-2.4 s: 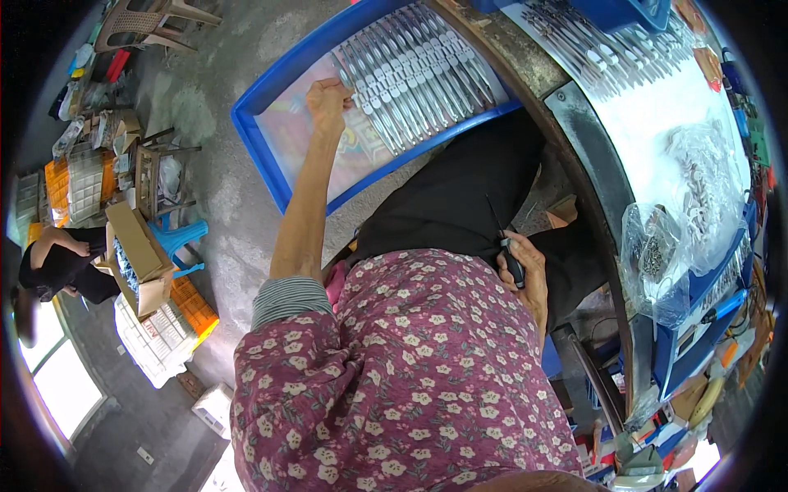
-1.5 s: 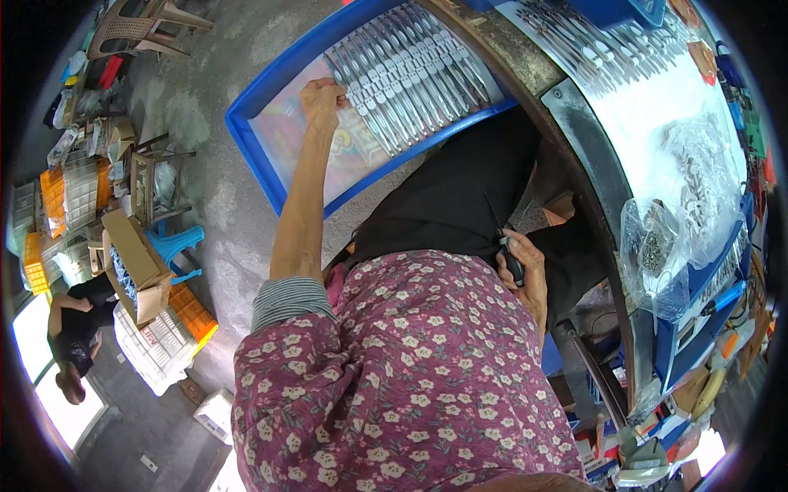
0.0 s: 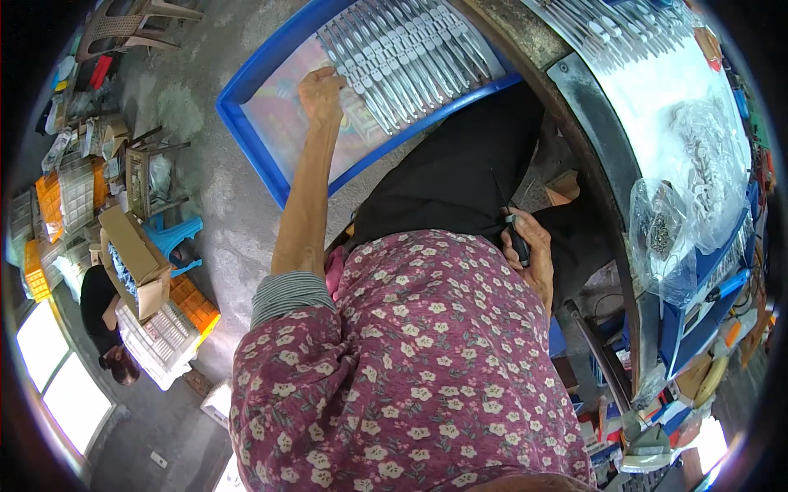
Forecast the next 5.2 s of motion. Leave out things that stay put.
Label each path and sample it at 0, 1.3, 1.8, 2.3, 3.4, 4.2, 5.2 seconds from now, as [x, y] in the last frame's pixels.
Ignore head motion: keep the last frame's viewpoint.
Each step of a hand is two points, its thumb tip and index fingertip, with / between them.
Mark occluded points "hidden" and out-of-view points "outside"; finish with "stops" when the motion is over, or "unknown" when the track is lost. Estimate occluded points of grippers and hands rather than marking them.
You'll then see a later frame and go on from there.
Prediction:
right hand: [520, 220]/[509, 210] [513, 217]/[502, 211] [519, 215]/[508, 207] [519, 220]/[509, 214] [502, 231]/[504, 209] [509, 238]/[506, 212] [515, 216]/[501, 204]

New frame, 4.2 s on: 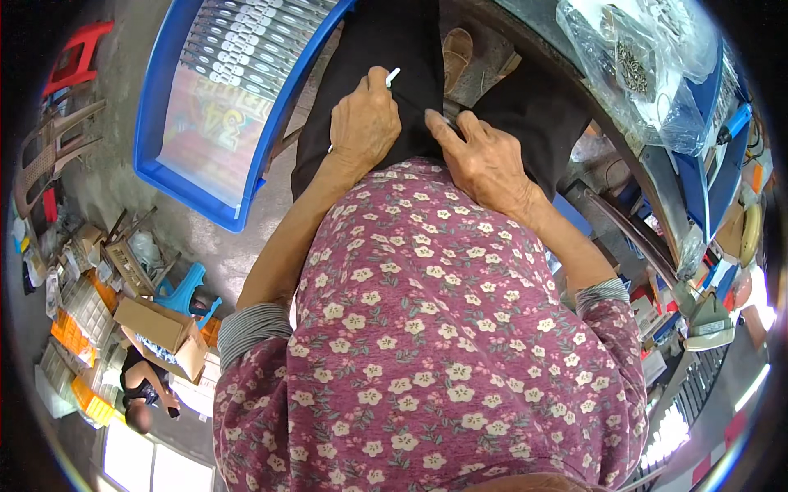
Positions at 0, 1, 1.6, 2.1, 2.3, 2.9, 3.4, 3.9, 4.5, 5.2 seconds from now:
screwdriver with black and grey handle: [446, 124] [439, 127] [437, 126] [452, 128] [456, 137] [448, 135] [462, 134] [464, 139] [468, 141] [463, 133]
slim metal tool with white plastic end: [364, 108] [358, 101] [364, 94] [370, 112] [378, 117] [382, 117] [385, 110] [386, 107] [243, 80] [195, 113]
left hand: [387, 95]/[380, 86] [382, 88]/[374, 77] [381, 81]/[376, 74] [399, 95]/[390, 89] [408, 105]/[401, 96] [411, 108]/[404, 98] [411, 101]/[406, 89] [415, 99]/[409, 92] [254, 81]/[256, 70] [187, 133]/[193, 126]
right hand: [453, 142]/[431, 116] [445, 116]/[425, 110] [436, 130]/[424, 118] [447, 151]/[439, 125] [450, 156]/[441, 131] [442, 135]/[439, 124] [471, 123]/[449, 116] [475, 123]/[454, 123] [469, 130]/[458, 120] [468, 122]/[452, 118]

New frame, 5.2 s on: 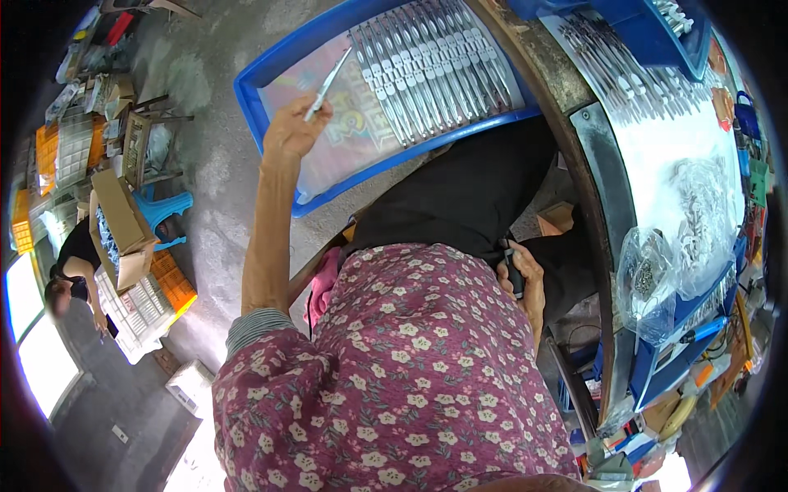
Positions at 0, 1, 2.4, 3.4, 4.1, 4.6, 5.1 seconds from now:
slim metal tool with white plastic end: [327, 85] [357, 92] [350, 74] [378, 114] [379, 116] stops
left hand: [308, 95]/[315, 93] [360, 103]/[353, 95] [320, 86]/[317, 71] [372, 92]/[366, 86] [378, 94]/[371, 90] [376, 100]/[363, 87] [375, 102]/[363, 94]

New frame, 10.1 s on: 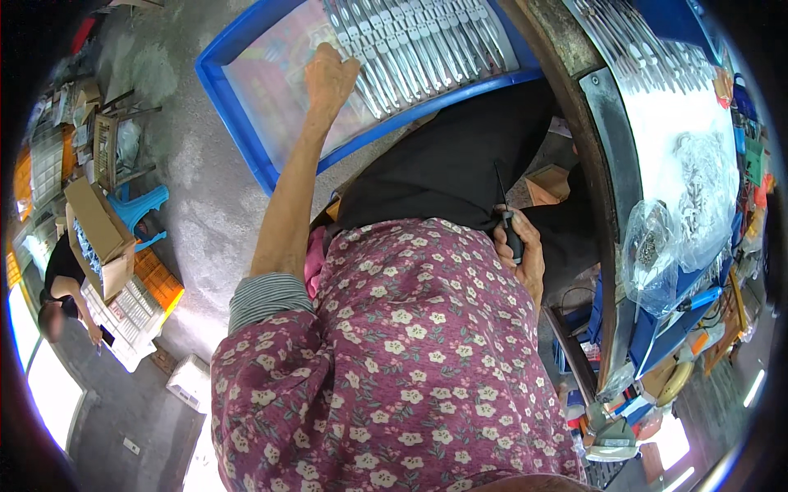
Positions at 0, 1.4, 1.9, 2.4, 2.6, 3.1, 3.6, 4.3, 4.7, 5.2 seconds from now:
slim metal tool with white plastic end: hidden hidden hidden hidden hidden [463, 140] [462, 146] [457, 151] stops
right hand: [515, 219]/[502, 208] [504, 215]/[495, 210] [506, 210]/[496, 206] [504, 215]/[494, 208] [509, 222]/[497, 213] [511, 223]/[505, 206] [494, 222]/[496, 201] [492, 223]/[501, 202] [489, 219]/[493, 200] [505, 212]/[493, 199]

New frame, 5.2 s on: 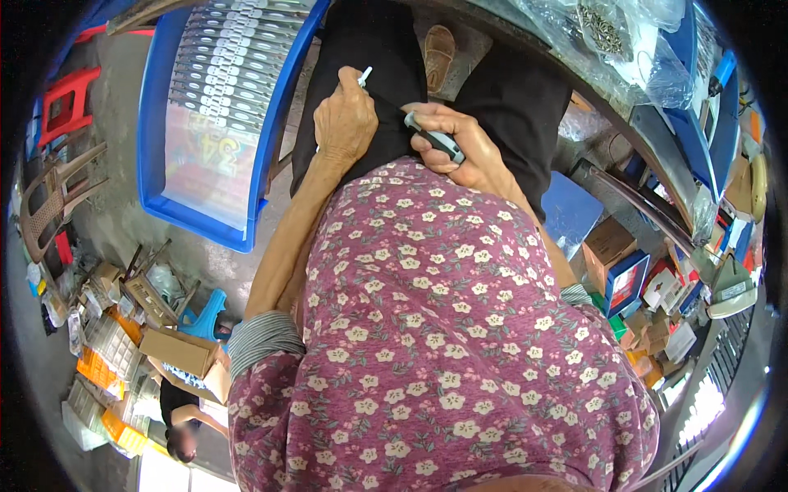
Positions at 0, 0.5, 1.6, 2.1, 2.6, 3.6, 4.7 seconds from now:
screwdriver with black and grey handle: [419, 127] [414, 124] [434, 117] [428, 124] [428, 134] [452, 141] [432, 122]
slim metal tool with white plastic end: [345, 107] [344, 102] [354, 118] [349, 117] [355, 121] [354, 114] [208, 106]
left hand: [363, 90]/[352, 80] [356, 89]/[347, 79] [378, 95]/[368, 88] [378, 100]/[365, 91] [384, 102]/[373, 98] [382, 92]/[370, 90] [179, 135]/[182, 135]
right hand: [420, 117]/[404, 114] [415, 129]/[403, 117] [450, 137]/[419, 116] [436, 141]/[409, 119] [424, 141]/[412, 116] [448, 141]/[436, 125] [428, 123]/[418, 117]

